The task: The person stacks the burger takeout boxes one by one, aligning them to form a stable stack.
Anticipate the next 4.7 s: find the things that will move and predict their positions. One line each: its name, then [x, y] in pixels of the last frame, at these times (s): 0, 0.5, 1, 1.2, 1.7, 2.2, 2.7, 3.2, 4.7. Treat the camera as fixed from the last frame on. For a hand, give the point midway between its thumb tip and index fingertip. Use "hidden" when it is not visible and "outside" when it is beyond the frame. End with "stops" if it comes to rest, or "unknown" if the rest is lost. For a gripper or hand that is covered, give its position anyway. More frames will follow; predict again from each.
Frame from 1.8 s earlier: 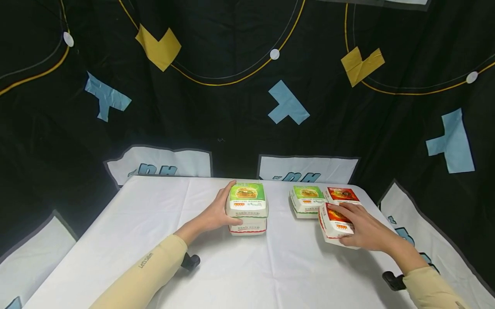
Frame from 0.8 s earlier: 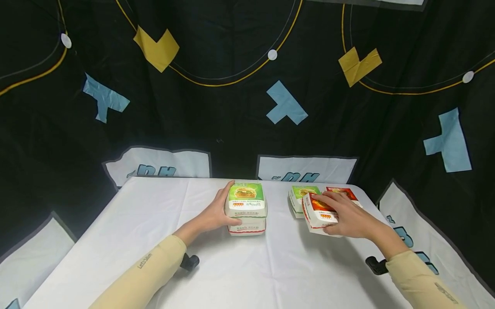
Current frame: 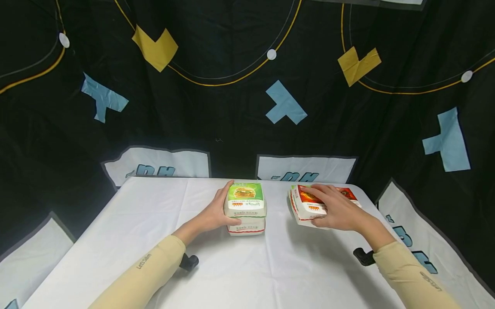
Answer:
red and white burger box: [309, 206] [301, 202] [294, 198] [290, 197] [283, 193] [275, 189] [270, 187] [264, 185] [252, 183]
right hand: [299, 204] [291, 200] [283, 195] [280, 194] [272, 191] [266, 188] [262, 186] [256, 184] [243, 182]

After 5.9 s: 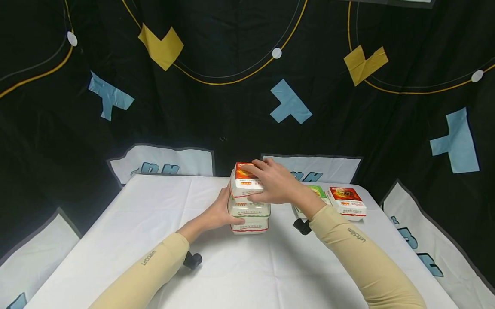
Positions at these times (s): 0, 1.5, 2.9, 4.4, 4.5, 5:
left hand: [237, 199] [231, 187] [237, 177] stops
right hand: [239, 182] [239, 183] [238, 184] [270, 174] [272, 174] [281, 180]

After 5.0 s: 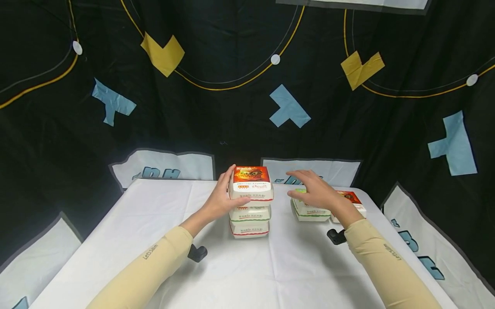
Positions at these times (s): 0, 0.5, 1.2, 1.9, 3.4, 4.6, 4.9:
right hand: [281, 183] [286, 189] [291, 196] [293, 198] [294, 203] stops

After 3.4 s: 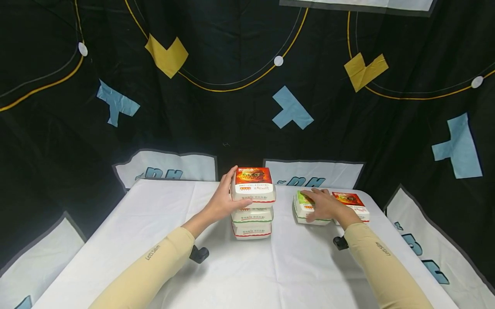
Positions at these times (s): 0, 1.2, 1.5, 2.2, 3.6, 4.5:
green and white burger box: [312, 208] [311, 209] [310, 209] [311, 206] [309, 201] [305, 195]
right hand: [296, 204] [297, 206] [297, 206] [298, 203] [299, 198] [296, 193]

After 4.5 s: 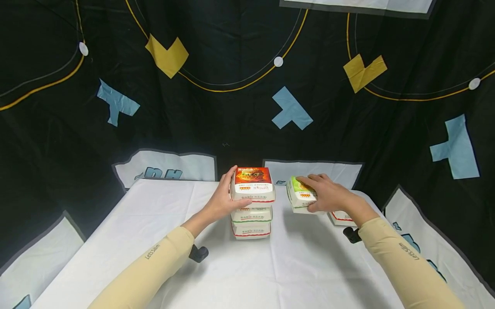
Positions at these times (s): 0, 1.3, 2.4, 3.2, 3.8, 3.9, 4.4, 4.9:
green and white burger box: [305, 195] [301, 185] [295, 173] [287, 168] [281, 167] [280, 168] [276, 168] [272, 168]
right hand: [295, 193] [292, 184] [287, 172] [279, 167] [274, 166] [273, 166] [269, 166] [265, 167]

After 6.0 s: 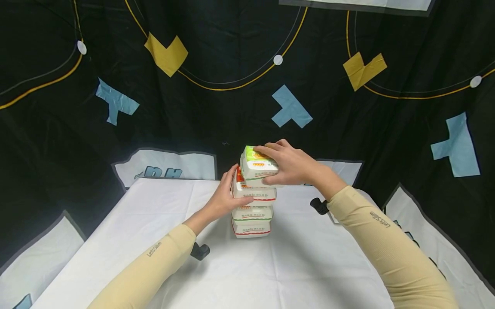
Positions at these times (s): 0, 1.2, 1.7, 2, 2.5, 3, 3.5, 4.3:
left hand: [239, 180] [239, 181] [236, 170] [235, 164] stops
right hand: [253, 164] [244, 165] [244, 165] [244, 165] [244, 165] [245, 166] [252, 161] [279, 159]

